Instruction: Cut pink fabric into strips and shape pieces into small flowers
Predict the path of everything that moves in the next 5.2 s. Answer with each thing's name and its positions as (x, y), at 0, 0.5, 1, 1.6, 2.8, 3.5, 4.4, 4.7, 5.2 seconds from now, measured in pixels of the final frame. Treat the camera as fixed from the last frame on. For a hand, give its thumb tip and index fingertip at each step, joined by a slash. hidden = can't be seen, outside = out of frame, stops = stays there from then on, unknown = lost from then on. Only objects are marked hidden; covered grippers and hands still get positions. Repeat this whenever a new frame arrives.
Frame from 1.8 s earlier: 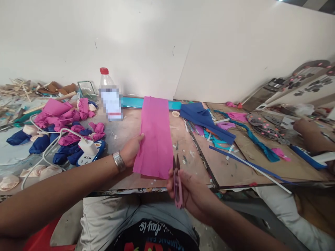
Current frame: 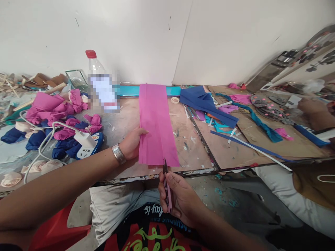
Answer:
pink fabric sheet: (157, 125) (156, 126) (156, 126) (157, 127) (159, 126) (161, 126) (163, 128) (165, 129) (166, 131)
pink-handled scissors: (167, 184) (167, 183) (167, 183) (169, 180) (170, 178) (172, 176) (171, 174) stops
left hand: (151, 134)/(153, 130) (150, 133)/(152, 129) (150, 135)/(152, 129) (152, 137)/(154, 129) (151, 139)/(157, 126) (163, 139)/(161, 131) (163, 137)/(162, 135) (164, 140)/(163, 138) (164, 140)/(163, 138)
right hand: (165, 171)/(159, 179) (164, 172)/(160, 180) (165, 171)/(160, 180) (168, 168)/(160, 176) (172, 166)/(161, 172) (173, 172)/(161, 174) (169, 173)/(162, 174) (169, 171)/(164, 178) (172, 171)/(166, 178)

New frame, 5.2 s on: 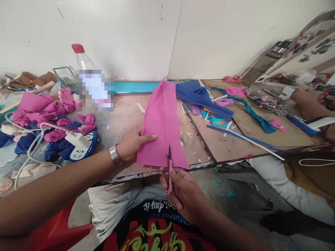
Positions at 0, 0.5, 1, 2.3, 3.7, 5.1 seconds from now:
pink fabric sheet: (162, 128) (161, 128) (161, 128) (164, 130) (164, 134) (164, 137)

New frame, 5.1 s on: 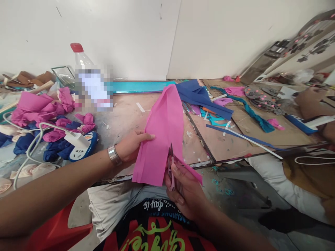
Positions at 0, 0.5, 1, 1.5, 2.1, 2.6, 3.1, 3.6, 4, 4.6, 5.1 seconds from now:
pink fabric sheet: (163, 137) (166, 139) (166, 140) (164, 142) (164, 141) (163, 143) (165, 144) stops
pink-handled scissors: (172, 165) (173, 163) (172, 164) (168, 174) (167, 167) (167, 167) (170, 165) (173, 163) stops
left hand: (158, 137)/(159, 139) (160, 139)/(162, 140) (158, 136)/(163, 140) (158, 132)/(160, 130) (158, 132)/(158, 129) (158, 132)/(157, 130) (158, 133)/(158, 130) (160, 134)/(161, 130) (160, 135)/(161, 130) stops
right hand: (170, 163)/(167, 170) (171, 162)/(169, 169) (169, 163)/(166, 165) (166, 173)/(162, 179) (165, 165)/(163, 174) (165, 165)/(163, 174) (165, 165)/(162, 169) (168, 165)/(166, 169) (169, 162)/(167, 170) (170, 160)/(168, 168) (169, 160)/(167, 166)

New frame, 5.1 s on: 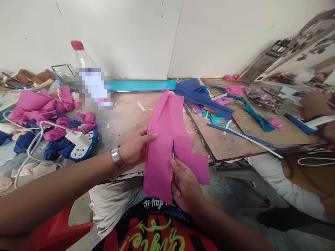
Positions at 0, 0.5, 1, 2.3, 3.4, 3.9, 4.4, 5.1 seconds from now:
pink fabric sheet: (167, 144) (166, 147) (168, 146) (166, 143) (164, 143) (164, 143) (163, 143) (160, 142)
pink-handled scissors: (173, 160) (173, 165) (174, 162) (174, 163) (173, 164) (174, 162) (175, 161) (168, 170)
left hand: (161, 135)/(163, 131) (161, 138)/(164, 138) (162, 139)/(165, 139) (159, 135)/(159, 140) (157, 132)/(157, 141) (158, 135)/(156, 140) (158, 135)/(155, 141) (160, 132)/(158, 127)
right hand: (170, 159)/(168, 165) (170, 167)/(167, 172) (171, 163)/(167, 166) (172, 165)/(167, 169) (171, 164)/(167, 169) (172, 162)/(167, 166) (172, 162)/(169, 166) (166, 169)/(166, 179)

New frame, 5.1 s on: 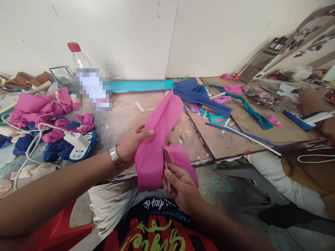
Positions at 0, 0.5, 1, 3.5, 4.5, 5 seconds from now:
pink-handled scissors: (166, 169) (167, 167) (165, 163) (167, 160) (163, 166) (165, 171)
right hand: (164, 169)/(164, 178) (165, 167)/(162, 175) (164, 164)/(161, 172) (165, 160)/(166, 169) (162, 166)/(161, 175) (161, 170)/(159, 175)

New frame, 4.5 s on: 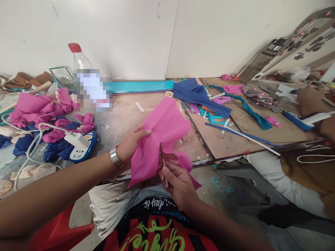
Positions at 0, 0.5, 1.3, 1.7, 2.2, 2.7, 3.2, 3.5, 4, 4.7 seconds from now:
pink-handled scissors: (164, 166) (166, 171) (163, 161) (166, 169) (169, 160) (170, 158) (170, 158) (170, 158) (170, 158) (173, 155)
left hand: (155, 132)/(155, 129) (156, 134)/(151, 119) (153, 129)/(147, 111) (157, 136)/(158, 124) (160, 140)/(158, 119) (161, 142)/(157, 117) (161, 141)/(157, 118) (160, 142)/(157, 117) (160, 141)/(155, 115) (157, 135)/(156, 122)
right hand: (162, 166)/(161, 175) (162, 170)/(160, 175) (162, 167)/(156, 163) (166, 167)/(162, 172) (168, 159)/(166, 163) (169, 157)/(165, 161) (168, 157)/(163, 160) (168, 157)/(164, 160) (169, 157)/(166, 162) (171, 154)/(169, 161)

